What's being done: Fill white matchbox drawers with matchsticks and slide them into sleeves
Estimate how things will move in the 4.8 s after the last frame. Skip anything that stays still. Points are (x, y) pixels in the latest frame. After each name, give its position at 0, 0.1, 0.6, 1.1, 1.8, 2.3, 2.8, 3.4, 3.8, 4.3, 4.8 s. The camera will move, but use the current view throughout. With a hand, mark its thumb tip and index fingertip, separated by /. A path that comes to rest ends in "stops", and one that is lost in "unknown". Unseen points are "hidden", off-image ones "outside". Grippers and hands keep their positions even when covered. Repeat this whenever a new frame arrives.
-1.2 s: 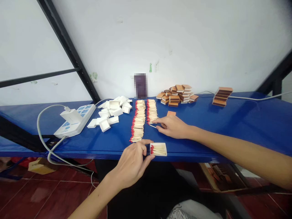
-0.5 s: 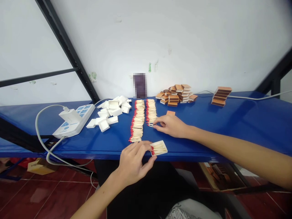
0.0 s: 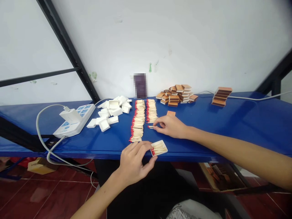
right hand: (155, 128)/(155, 129) (155, 128)/(155, 129) (154, 126)/(153, 128) (156, 128)/(152, 128) (155, 127)/(152, 127) (157, 125)/(153, 125) (156, 125)/(153, 124) (156, 126)/(154, 128) (157, 125)/(152, 124) stops

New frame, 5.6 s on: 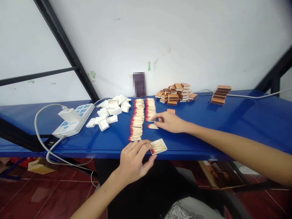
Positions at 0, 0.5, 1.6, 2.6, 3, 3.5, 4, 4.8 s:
small bunch of red-tipped matchsticks: (152, 126) (152, 126) (153, 128) (154, 127) (157, 128) (159, 125) (159, 124) (155, 144)
left hand: (153, 154)/(153, 149) (153, 154)/(153, 149) (154, 154)/(153, 147) (153, 154)/(153, 147) (153, 154)/(152, 147) (153, 153)/(152, 146) (153, 152)/(151, 143) (153, 152)/(151, 139)
right hand: (156, 124)/(152, 122) (156, 124)/(154, 125) (153, 130)/(152, 131) (156, 127)/(153, 127) (157, 128)/(158, 129) (167, 126)/(163, 128) (171, 127)/(161, 127) (166, 143)/(159, 146)

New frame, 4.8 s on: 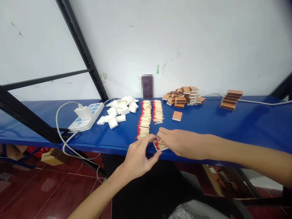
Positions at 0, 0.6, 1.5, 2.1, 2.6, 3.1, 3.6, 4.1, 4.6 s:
right hand: (172, 143)/(165, 146) (165, 143)/(164, 145) (160, 123)/(161, 124) (163, 123)/(163, 125) (161, 123)/(161, 125) (162, 124)/(158, 125) (162, 124)/(156, 124) (163, 124)/(157, 121) (164, 123)/(159, 121)

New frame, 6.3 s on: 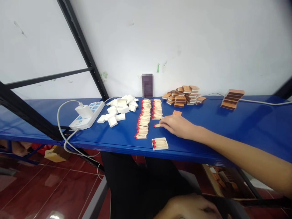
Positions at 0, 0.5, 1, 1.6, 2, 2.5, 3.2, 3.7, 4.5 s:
second small bunch of red-tipped matchsticks: (158, 125) (159, 126) (159, 126) (158, 126) (159, 127) (159, 126) (158, 141) stops
right hand: (161, 124)/(160, 127) (162, 125)/(163, 128) (163, 125)/(165, 128) (164, 127)/(166, 129) (164, 128)/(167, 130) (165, 128)/(168, 129) (165, 144)/(168, 144) (166, 144)/(167, 146) (161, 146)/(163, 147)

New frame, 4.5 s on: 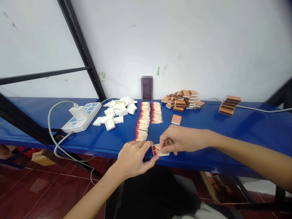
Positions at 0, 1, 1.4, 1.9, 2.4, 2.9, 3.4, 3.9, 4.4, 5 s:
white matchbox drawer with matches: (161, 150) (160, 150) (160, 150) (160, 150) (159, 149) (160, 149) (160, 149) (159, 151) (152, 157) hidden
orange matchbox sleeve: (176, 119) (176, 119) (176, 119) (176, 119) (177, 127) (177, 137) (174, 146) (167, 148) (158, 155) (231, 104)
left hand: (157, 156)/(152, 147) (156, 156)/(152, 148) (156, 156)/(154, 145) (155, 157)/(156, 148) (155, 157)/(156, 148) (156, 157)/(156, 148) (155, 156)/(158, 150) (156, 158)/(158, 144) (159, 171)/(154, 142) (153, 162)/(154, 143)
right hand: (163, 153)/(164, 154) (163, 155)/(167, 153) (159, 151)/(165, 151) (159, 151)/(164, 150) (170, 131)/(167, 132) (179, 142)/(173, 138) (172, 156)/(169, 147) (164, 160)/(161, 149) (158, 168)/(151, 154) (225, 108)/(226, 97)

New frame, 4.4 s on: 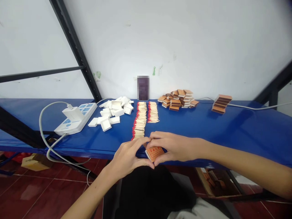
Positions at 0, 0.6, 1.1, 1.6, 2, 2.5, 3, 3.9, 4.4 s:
orange matchbox sleeve: (155, 153) (223, 102) (221, 105) stops
empty white matchbox drawer: hidden hidden hidden (129, 108) (128, 110) (167, 147) (167, 145) (164, 146) (161, 153)
orange matchbox sleeve: hidden hidden hidden hidden (179, 100) (178, 102) hidden hidden (182, 122)
left hand: (156, 169)/(151, 141) (150, 161)/(151, 142) (145, 155)/(150, 147) (127, 111)/(129, 105) (127, 106)/(127, 106) (168, 141)/(168, 142) (156, 163)/(143, 174) (166, 154)/(171, 139) (158, 159)/(162, 148)
right hand: (156, 167)/(148, 153) (218, 106)/(219, 96) (219, 109)/(218, 109) (198, 108)/(193, 105) (177, 105)/(173, 101) (177, 104)/(174, 104) (173, 123)/(169, 124) (152, 121)/(149, 115) (154, 124)/(151, 123)

